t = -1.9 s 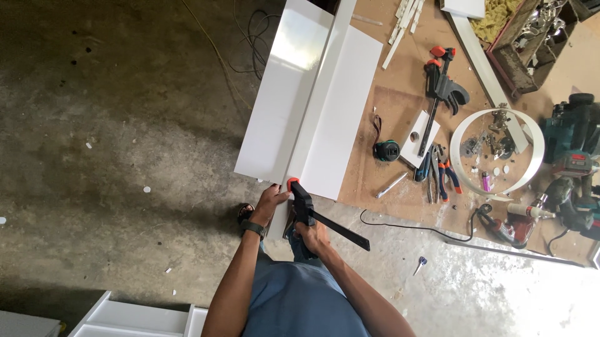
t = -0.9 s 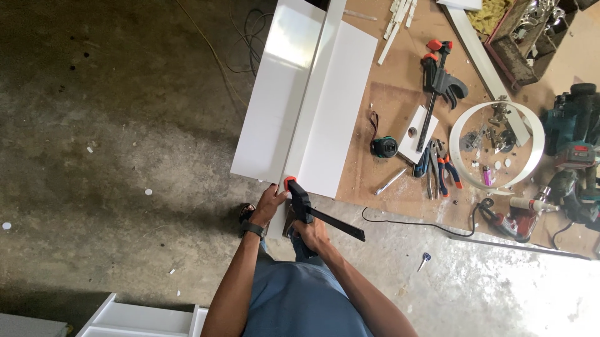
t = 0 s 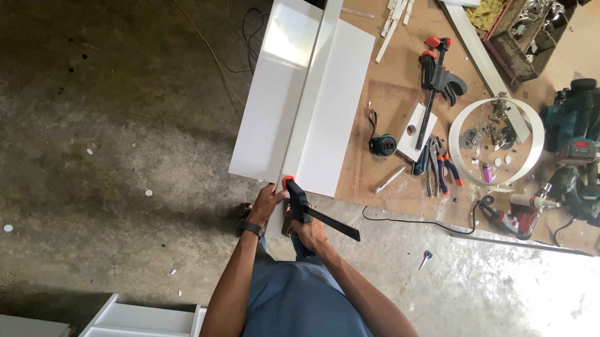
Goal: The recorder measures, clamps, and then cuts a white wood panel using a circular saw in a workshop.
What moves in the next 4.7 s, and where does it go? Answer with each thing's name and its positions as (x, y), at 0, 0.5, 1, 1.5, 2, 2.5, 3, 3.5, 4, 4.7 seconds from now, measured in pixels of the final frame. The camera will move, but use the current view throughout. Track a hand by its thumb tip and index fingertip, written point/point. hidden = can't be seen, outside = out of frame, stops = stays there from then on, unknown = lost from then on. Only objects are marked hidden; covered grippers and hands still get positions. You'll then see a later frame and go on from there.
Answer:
left hand: (285, 191)/(281, 194) (286, 191)/(281, 194) (286, 191)/(284, 193) (286, 190)/(281, 193) (285, 191)/(283, 185) (287, 190)/(282, 191) (287, 190)/(281, 191) (287, 189)/(283, 189) (287, 189)/(281, 192) (287, 188)/(282, 179)
right hand: (294, 223)/(293, 212) (291, 223)/(291, 212) (292, 224)/(291, 216) (290, 220)/(291, 214) (289, 225)/(292, 214) (293, 232)/(294, 232) (288, 228)/(298, 237) (287, 225)/(302, 232) (286, 225)/(293, 228) (288, 229)/(294, 222)

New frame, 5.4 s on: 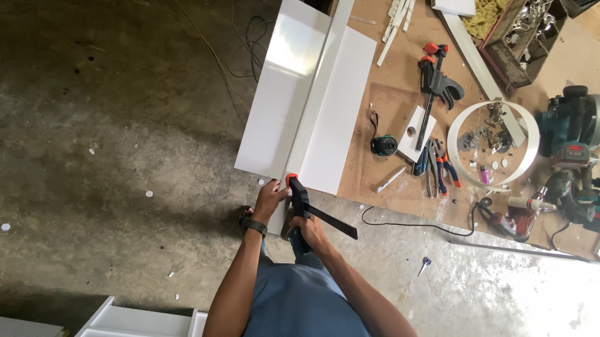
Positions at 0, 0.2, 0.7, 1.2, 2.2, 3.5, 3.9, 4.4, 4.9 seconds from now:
right hand: (292, 222)/(292, 220) (295, 223)/(293, 221) (293, 216)/(294, 218) (296, 219)/(294, 208) (297, 220)/(295, 206) stops

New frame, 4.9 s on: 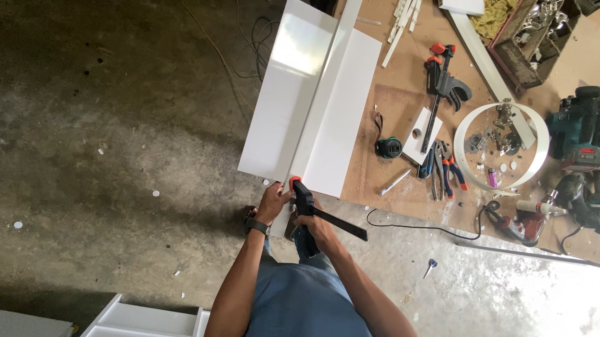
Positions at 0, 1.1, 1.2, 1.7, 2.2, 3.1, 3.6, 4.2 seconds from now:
black bar clamp with orange pads: (443, 84) (443, 84) (443, 84) (443, 84) (443, 84) (443, 84) (443, 84) (447, 96)
left hand: (292, 191)/(291, 187) (293, 191)/(288, 192) (293, 190)/(289, 191) (293, 189)/(291, 183) (293, 189)/(289, 187) (290, 189)/(290, 188) (285, 184)/(287, 182) (237, 202)/(233, 205)
right hand: (300, 220)/(303, 208) (289, 229)/(294, 228) (289, 230)/(293, 226) (290, 225)/(306, 223) (288, 230)/(305, 233) (287, 224)/(299, 231) (393, 198)/(392, 194) (423, 147)/(436, 149)

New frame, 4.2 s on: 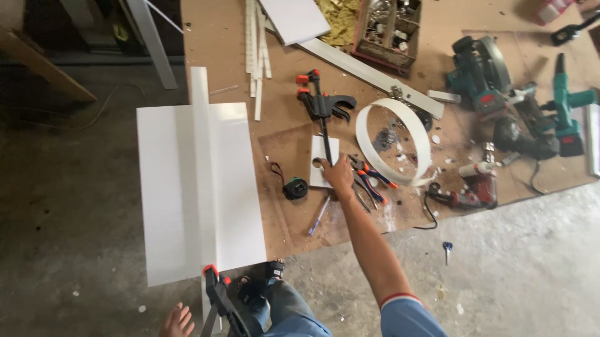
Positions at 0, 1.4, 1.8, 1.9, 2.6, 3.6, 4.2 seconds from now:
black bar clamp with orange pads: (322, 107) (352, 185) (286, 159) (270, 152) (173, 114) (197, 100) (186, 95)
white wood panel: (199, 189) (199, 189) (202, 197) (206, 200) (197, 198) (184, 206) (182, 199)
long aluminium straightedge: (206, 192) (206, 192) (206, 192) (206, 192) (206, 192) (193, 191) (189, 185)
left hand: (177, 301)/(182, 301) (90, 167)/(98, 162) (150, 119)/(154, 115) (158, 120)/(160, 123) (146, 125)/(145, 131) (174, 111)/(172, 119) (166, 107)/(161, 118)
right hand: (324, 162)/(340, 157) (357, 201)/(352, 189) unknown

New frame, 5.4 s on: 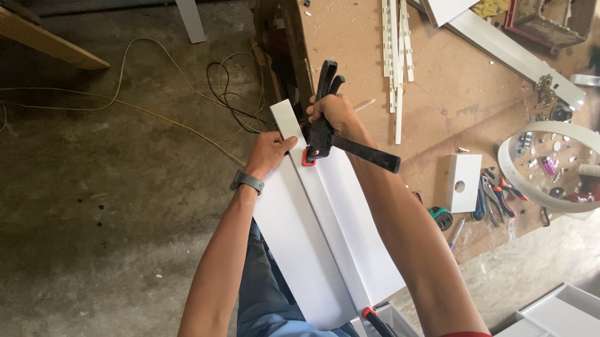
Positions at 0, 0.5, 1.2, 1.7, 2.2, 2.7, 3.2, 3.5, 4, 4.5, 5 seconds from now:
left hand: (296, 139)/(285, 153) (296, 138)/(294, 143) (298, 139)/(295, 140) (298, 141)/(294, 141) (299, 140)/(296, 139) (297, 140)/(300, 128) stops
right hand: (316, 113)/(311, 101) (318, 117)/(313, 106) (315, 115)/(311, 109) (313, 112)/(312, 98) (311, 110)/(311, 98) (305, 87)/(311, 81) (311, 93)/(311, 95) (322, 95)/(321, 82) (315, 90)/(322, 85) (314, 70)/(332, 57) (314, 61)/(318, 73)

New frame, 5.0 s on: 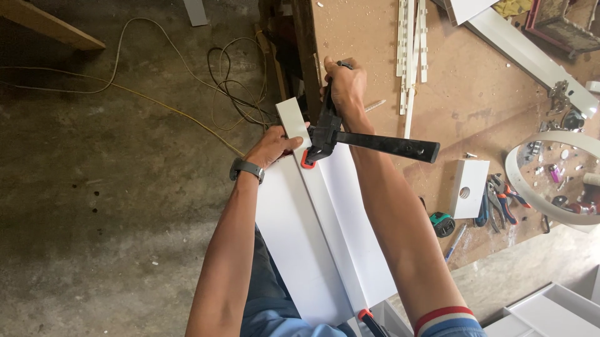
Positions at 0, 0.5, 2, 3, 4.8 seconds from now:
black bar clamp with orange pads: (373, 325) (373, 325) (373, 325) (396, 295) (341, 287)
black bar clamp with orange pads: (326, 134) (325, 134) (373, 124) stops
white wood panel: (325, 234) (324, 235) (320, 221) (355, 226) (355, 226)
long aluminium straightedge: (329, 215) (329, 216) (362, 234) stops
left hand: (302, 140)/(307, 124) (301, 140)/(307, 126) (304, 298)/(302, 287) (362, 274)/(360, 265) unknown

